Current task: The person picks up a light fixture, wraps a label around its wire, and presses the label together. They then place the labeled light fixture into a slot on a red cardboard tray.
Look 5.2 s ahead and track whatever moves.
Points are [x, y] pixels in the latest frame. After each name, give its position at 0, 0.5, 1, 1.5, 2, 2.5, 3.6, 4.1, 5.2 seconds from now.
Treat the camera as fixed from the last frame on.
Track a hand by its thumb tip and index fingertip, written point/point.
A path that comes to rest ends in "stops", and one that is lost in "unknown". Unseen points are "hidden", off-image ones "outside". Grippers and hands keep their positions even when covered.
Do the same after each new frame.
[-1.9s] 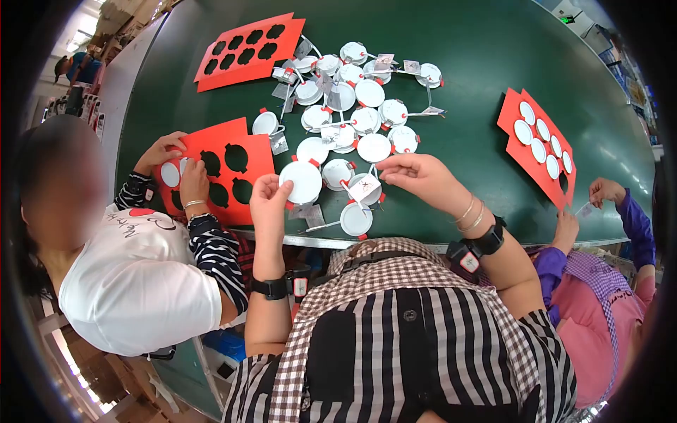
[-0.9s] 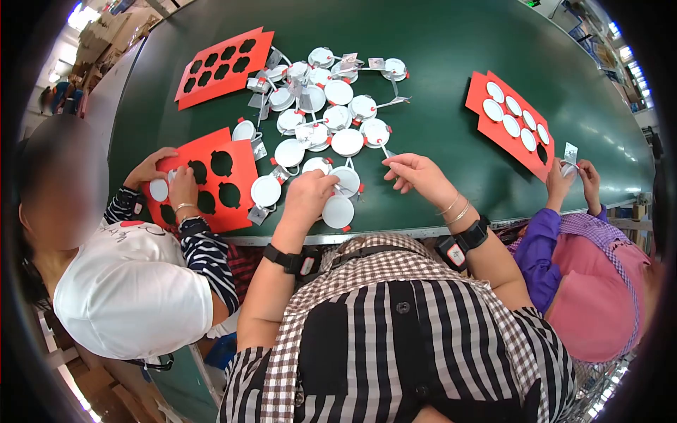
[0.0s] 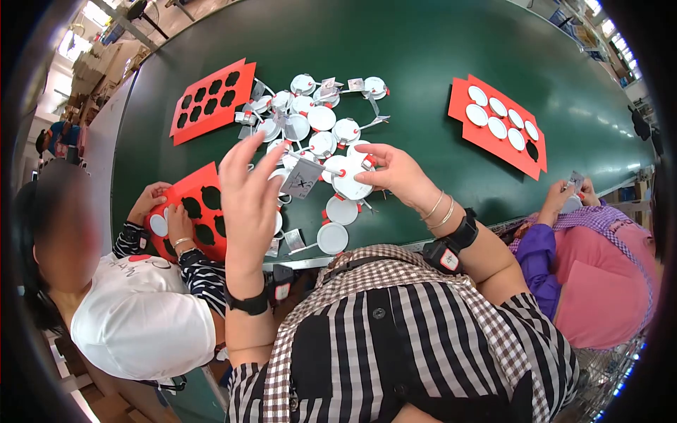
white round light fixture with red clips: [352, 180] [346, 242] [342, 192] [345, 167] [346, 164] [348, 160] [348, 167] [360, 143] [349, 146]
left hand: [271, 174]/[274, 148] [299, 192]/[299, 186] [301, 187]/[304, 185] [307, 177]/[310, 173] [315, 175]/[317, 165] [327, 170]/[326, 173] [329, 162]/[327, 154] [315, 168]/[315, 161] [323, 168]/[310, 139]
right hand: [359, 180]/[355, 151] [355, 251]/[339, 234] [343, 211]/[333, 185] [346, 187]/[345, 159] [342, 180]/[343, 152] [350, 174]/[344, 150] [346, 181]/[346, 165] [356, 161]/[352, 143] [346, 160]/[342, 137]

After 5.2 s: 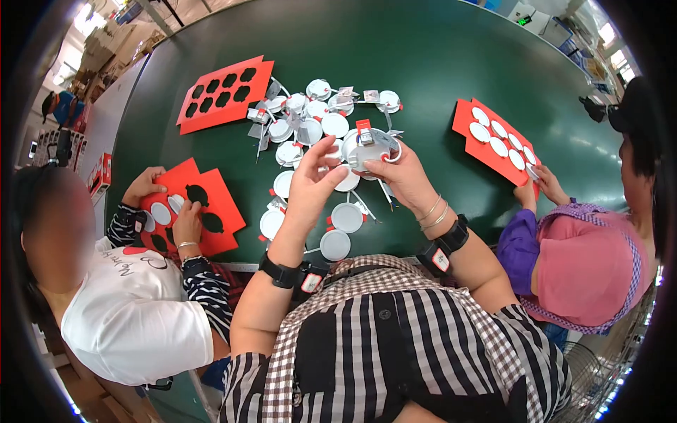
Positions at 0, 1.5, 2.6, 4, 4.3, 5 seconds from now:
white round light fixture with red clips: [369, 150] [336, 119] [228, 163] [230, 164] [230, 151] [315, 132]
left hand: [345, 168]/[333, 139] [333, 134]/[324, 131] [226, 168]/[225, 159] [233, 177]/[220, 157] [229, 167]/[224, 159] [300, 155]/[306, 146]
right hand: [367, 162]/[364, 141] [335, 135]/[336, 118] [352, 167]/[346, 156] [373, 189]/[367, 182] [363, 186]/[358, 180] [323, 151]/[325, 122]

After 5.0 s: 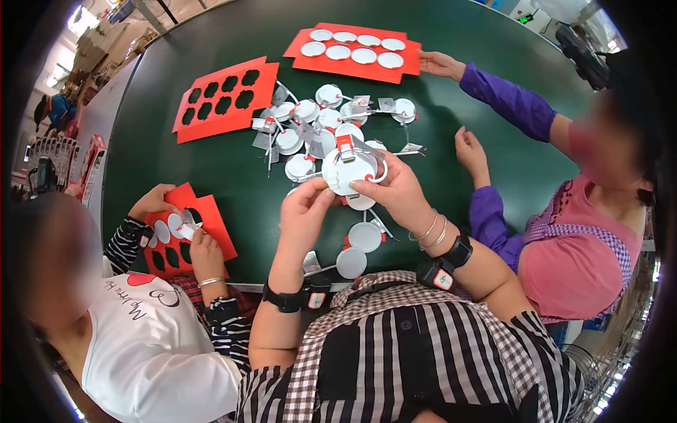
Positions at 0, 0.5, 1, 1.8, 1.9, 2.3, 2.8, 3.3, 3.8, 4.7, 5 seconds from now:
white round light fixture with red clips: [349, 171] [375, 190] [379, 172] [375, 178] [377, 179] [377, 180] [322, 145] [234, 156] [247, 159] stops
white round light fixture with red clips: [351, 262] [351, 262] [351, 262] [351, 262] [351, 262] [351, 262] [351, 262] [351, 262] [351, 262] [363, 233] [363, 219]
left hand: [327, 187]/[331, 176] [352, 180]/[350, 174] [360, 171]/[357, 169] [371, 172]/[361, 141] [377, 177]/[364, 138] [368, 174]/[365, 147] [325, 229]/[319, 217] [321, 316]/[318, 299] [298, 269]/[291, 262] [354, 245]/[354, 228] [344, 218]/[342, 207]
right hand: [354, 188]/[353, 151] [373, 202]/[375, 173] [373, 180]/[377, 160] [373, 189]/[375, 169] [374, 189]/[375, 167] [377, 191]/[375, 169] [322, 158]/[322, 136] [237, 161]/[233, 157] [322, 189]/[312, 182] [376, 261]/[353, 234] [373, 233]/[367, 205]

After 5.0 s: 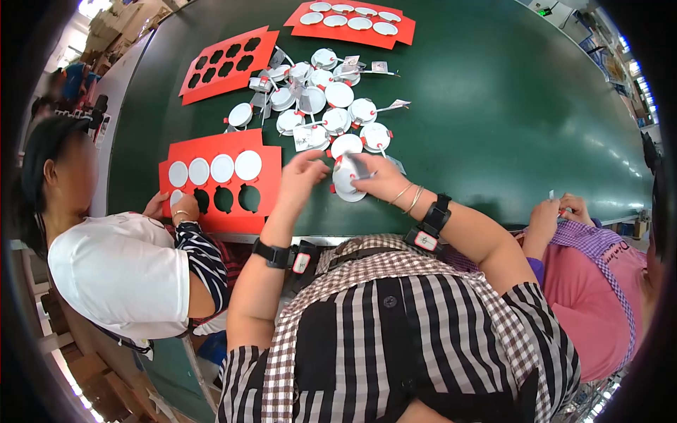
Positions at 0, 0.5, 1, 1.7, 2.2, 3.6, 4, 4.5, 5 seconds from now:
white round light fixture with red clips: [348, 174] [374, 124] [369, 137] [364, 165] [364, 167] [369, 128] [374, 123] [379, 114] [372, 104]
left hand: [321, 164]/[322, 155] [347, 153]/[337, 139] [309, 156]/[305, 143] [336, 141]/[338, 138] [327, 155]/[332, 152] [343, 124]/[344, 120] [345, 113]/[346, 103] [362, 108]/[359, 98] [350, 94]/[349, 87]
right hand: [354, 184]/[349, 155] [379, 133]/[382, 120] [380, 142]/[381, 117] [379, 186]/[366, 155] [369, 188]/[369, 162] [376, 141]/[379, 112] [382, 133]/[381, 106] [387, 123]/[387, 101] [374, 113]/[378, 92]

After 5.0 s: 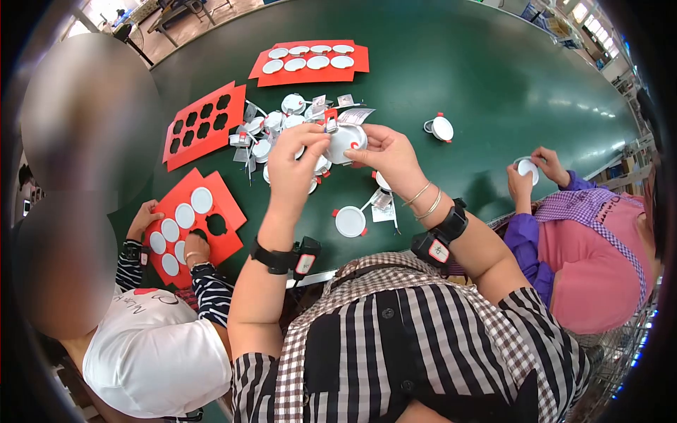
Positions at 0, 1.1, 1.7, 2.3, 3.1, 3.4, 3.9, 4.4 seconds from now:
white round light fixture with red clips: [345, 143] [239, 196] [190, 241] stops
white round light fixture with red clips: [295, 178] [295, 178] [295, 178] [269, 172] [351, 201] [356, 212] [360, 169] [359, 157]
left hand: [322, 141]/[321, 135] [301, 299]/[300, 294] [280, 180]/[280, 176] [257, 152]/[255, 155] [294, 129]/[305, 113] [301, 155]/[304, 145] [319, 163]/[321, 163] [315, 160]/[321, 155]
right hand: [347, 153]/[347, 132] [241, 196]/[234, 190] [345, 168]/[339, 165] [349, 169]/[343, 163] [338, 189]/[328, 193] [347, 210]/[334, 206] [361, 182]/[348, 153] [354, 174]/[349, 142]

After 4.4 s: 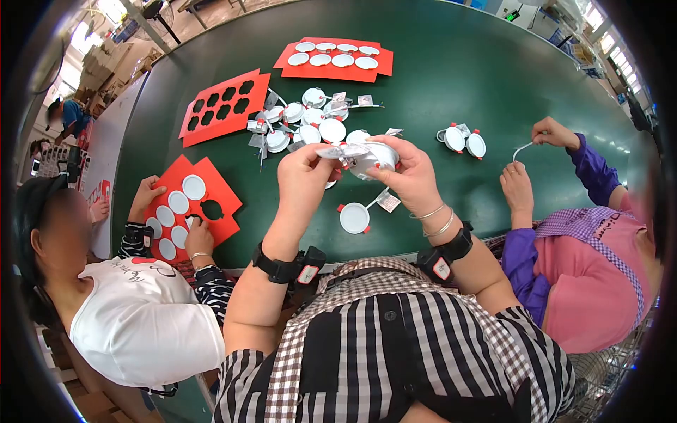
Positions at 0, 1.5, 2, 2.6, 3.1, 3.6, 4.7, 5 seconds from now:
white round light fixture with red clips: [373, 159] [373, 148] [374, 142] [354, 151] [345, 151] [342, 140] [349, 147] [343, 141]
left hand: [333, 155]/[339, 150] [329, 144]/[327, 133] [345, 149]/[340, 148] [306, 157]/[311, 147] [323, 156]/[321, 149] [326, 145]/[325, 142] [331, 148]/[321, 114] [320, 132]/[320, 114]
right hand: [370, 172]/[368, 142] [376, 156]/[374, 120] [366, 153]/[372, 122] [353, 155]/[352, 128] [341, 160]/[343, 134] [344, 154]/[344, 124] stops

